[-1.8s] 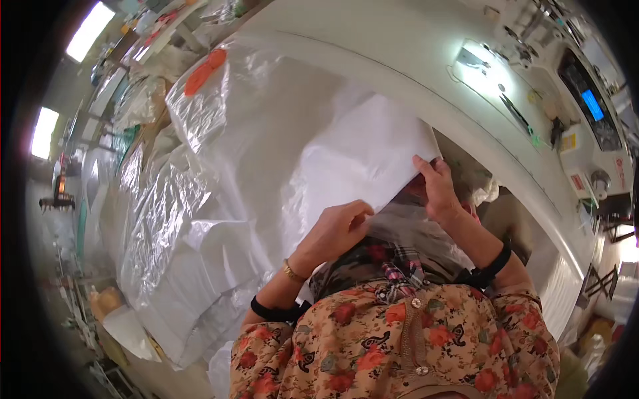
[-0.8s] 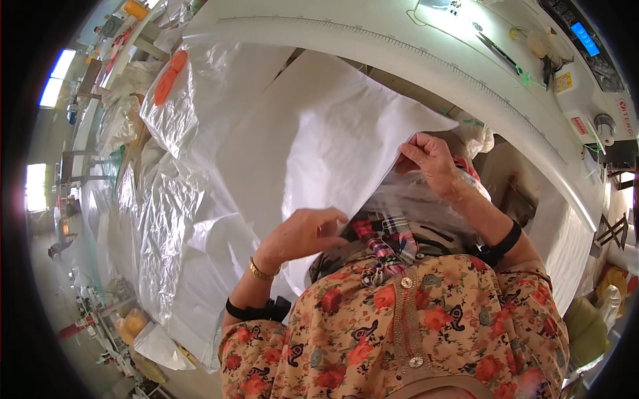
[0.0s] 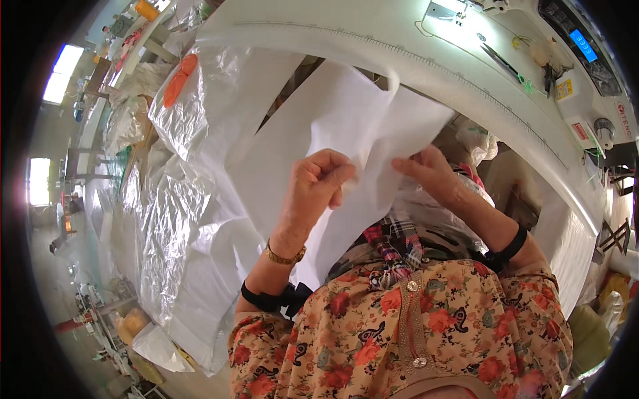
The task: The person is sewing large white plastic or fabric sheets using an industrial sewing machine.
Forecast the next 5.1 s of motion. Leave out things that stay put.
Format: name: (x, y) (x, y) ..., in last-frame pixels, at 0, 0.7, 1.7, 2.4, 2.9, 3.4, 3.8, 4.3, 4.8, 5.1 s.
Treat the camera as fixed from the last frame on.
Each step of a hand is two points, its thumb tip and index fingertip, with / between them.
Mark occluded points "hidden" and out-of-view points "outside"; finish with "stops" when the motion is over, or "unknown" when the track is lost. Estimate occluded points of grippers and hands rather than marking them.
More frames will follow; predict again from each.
white woven sheet: (315, 150) (146, 124) (158, 82) (100, 97) (123, 109) (333, 36) (423, 92) (390, 119) (409, 119) (372, 157)
clear plastic sheet: (434, 214) (434, 214) (434, 214) (434, 214) (434, 214) (434, 214) (434, 214) (486, 221) (560, 277) (560, 166)
right hand: (394, 151)/(389, 153) (368, 106)/(368, 113) (296, 50)/(329, 56) (361, 105)/(366, 92) (330, 15)/outside (478, 122)/(465, 146) (461, 166)/(462, 181) (474, 245)/(486, 202) (538, 278)/(532, 279) (525, 71)/(505, 91)

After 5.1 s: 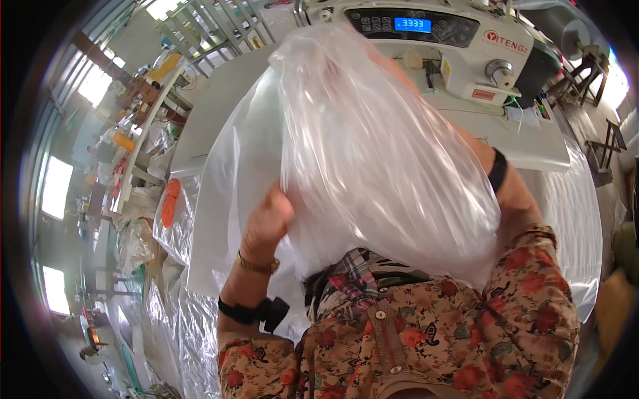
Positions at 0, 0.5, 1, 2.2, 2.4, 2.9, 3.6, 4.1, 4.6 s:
clear plastic sheet: (369, 170) (253, 233) (264, 255) (270, 237) (270, 237) (271, 238) (271, 244) stops
left hand: (276, 184)/(300, 162) (78, 272)/(86, 270) (82, 228)/(73, 234) (236, 142)/(244, 155) (230, 141)/(236, 148) (245, 150)/(251, 156) (265, 145)/(272, 164) (263, 139)/(276, 157) (255, 135)/(268, 147)
right hand: (360, 104)/(357, 131) (314, 132)/(295, 163) (323, 167)/(314, 174) (304, 160)/(310, 180) (313, 170)/(324, 186) (293, 163)/(278, 153) (277, 163)/(288, 155) (287, 165)/(298, 142) (298, 183)/(299, 176)

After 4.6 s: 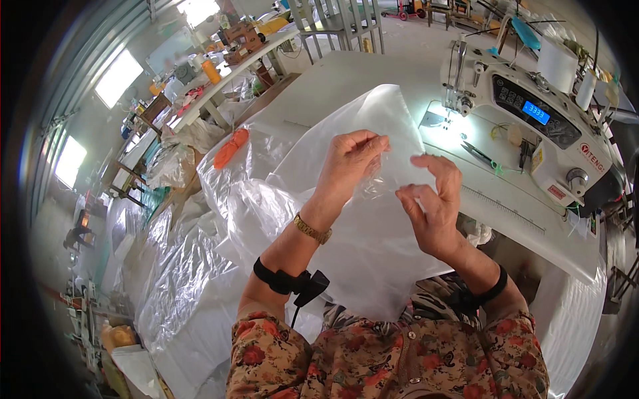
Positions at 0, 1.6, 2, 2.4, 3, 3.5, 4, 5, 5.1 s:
white woven sheet: (349, 219) (368, 203) (373, 193) (386, 205) (401, 227) (393, 243) (392, 249) (386, 227) (386, 224)
clear plastic sheet: (354, 239) (349, 217) (351, 211) (368, 220) (378, 238) (371, 254) (370, 258) (366, 234) (367, 231)
left hand: (386, 138)/(387, 153) (397, 106)/(392, 105) (407, 107)/(401, 108) (425, 104)/(417, 105) (449, 117)/(436, 110) (451, 136)/(427, 145) (456, 133)/(425, 150) (440, 129)/(434, 129) (441, 130)/(436, 129)
right hand: (402, 197)/(409, 192) (423, 195)/(417, 181) (436, 218)/(426, 200) (446, 189)/(455, 166) (457, 131)/(460, 144) (451, 152)/(455, 161) (439, 187)/(451, 187) (441, 190)/(441, 178) (445, 179)/(446, 171)

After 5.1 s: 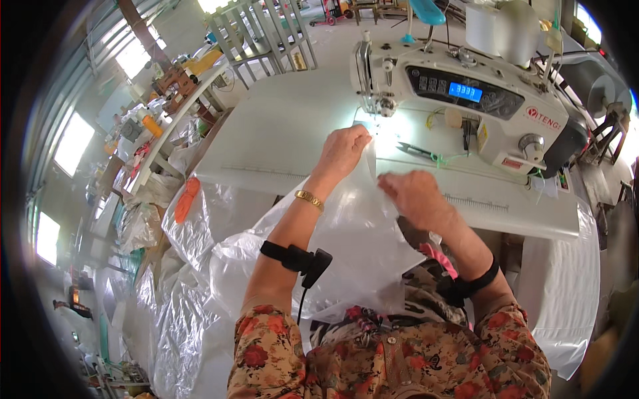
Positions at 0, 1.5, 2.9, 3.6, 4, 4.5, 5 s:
white woven sheet: (334, 249) (338, 225) (308, 250) (314, 241) (313, 233) (301, 253) (298, 261)
clear plastic sheet: (319, 259) (322, 240) (281, 262) (292, 258) (286, 256) (293, 263) (295, 266)
left hand: (369, 138)/(364, 138) (379, 166)/(374, 143) (269, 364)/(265, 363) (350, 269)/(348, 268) (340, 274)/(341, 274) (366, 286)/(360, 290) (360, 296)/(360, 293)
right hand: (384, 188)/(384, 179) (377, 154)/(383, 147) (381, 145)/(386, 141) (393, 237)/(396, 231) (394, 225)/(401, 211) (380, 299)/(386, 294) (367, 339)/(374, 329)

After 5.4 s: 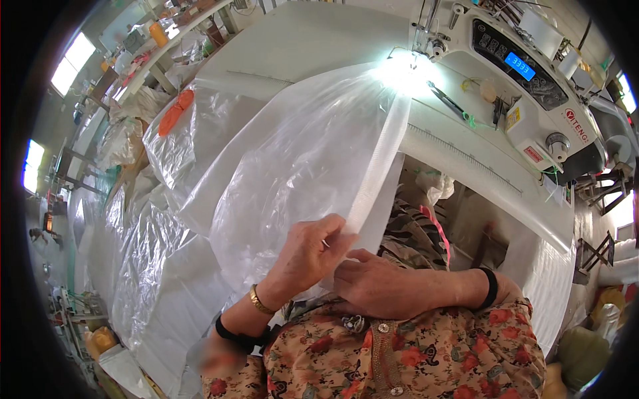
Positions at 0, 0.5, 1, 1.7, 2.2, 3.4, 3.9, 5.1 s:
white woven sheet: (295, 185) (287, 120) (280, 182) (290, 173) (292, 161) (295, 130) (275, 141) (302, 152)
clear plastic sheet: (290, 190) (279, 130) (255, 175) (270, 172) (275, 163) (317, 125) (306, 132) (314, 133)
left hand: (349, 235)/(340, 235) (282, 161)/(281, 160) (317, 239)/(321, 230) (323, 240)/(332, 216) (344, 202)/(351, 190) (328, 209)/(306, 166) (277, 261)/(236, 245) (240, 202)/(232, 198)
right hand: (341, 302)/(338, 283) (268, 161)/(276, 144) (338, 200)/(337, 191) (390, 105)/(400, 91) (390, 105)/(402, 93) (408, 108)/(408, 80) (410, 180)/(410, 171) (396, 224)/(380, 202)

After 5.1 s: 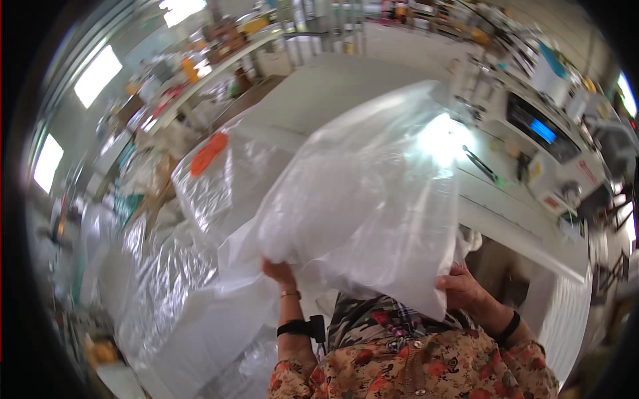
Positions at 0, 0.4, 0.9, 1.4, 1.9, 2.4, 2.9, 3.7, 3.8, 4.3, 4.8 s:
white woven sheet: (344, 209) (282, 140) (315, 198) (338, 188) (334, 205) (330, 207) (327, 215) (335, 217) (332, 220) (330, 221) (328, 225)
clear plastic sheet: (359, 195) (325, 155) (321, 188) (332, 187) (324, 207) (314, 207) (309, 212) (324, 218) (322, 221) (318, 230) (318, 232)
left hand: (278, 252)/(269, 248) (206, 159)/(202, 142) (213, 180)/(215, 169) (388, 244)/(385, 239) (378, 260)/(379, 254) (339, 257)/(354, 235) (225, 252)/(230, 244) (390, 283)/(385, 269) (388, 282)/(381, 271) (377, 277)/(373, 278) (387, 285)/(387, 285)
right hand: (439, 279)/(423, 260) (388, 271)/(379, 256) (364, 271)/(358, 261) (368, 277)/(366, 285) (391, 277)/(386, 265) (388, 260)/(390, 257) (387, 261)/(388, 262) (378, 317)/(378, 310) (374, 321)/(373, 313) (404, 264)/(405, 260) (388, 306)/(380, 298)

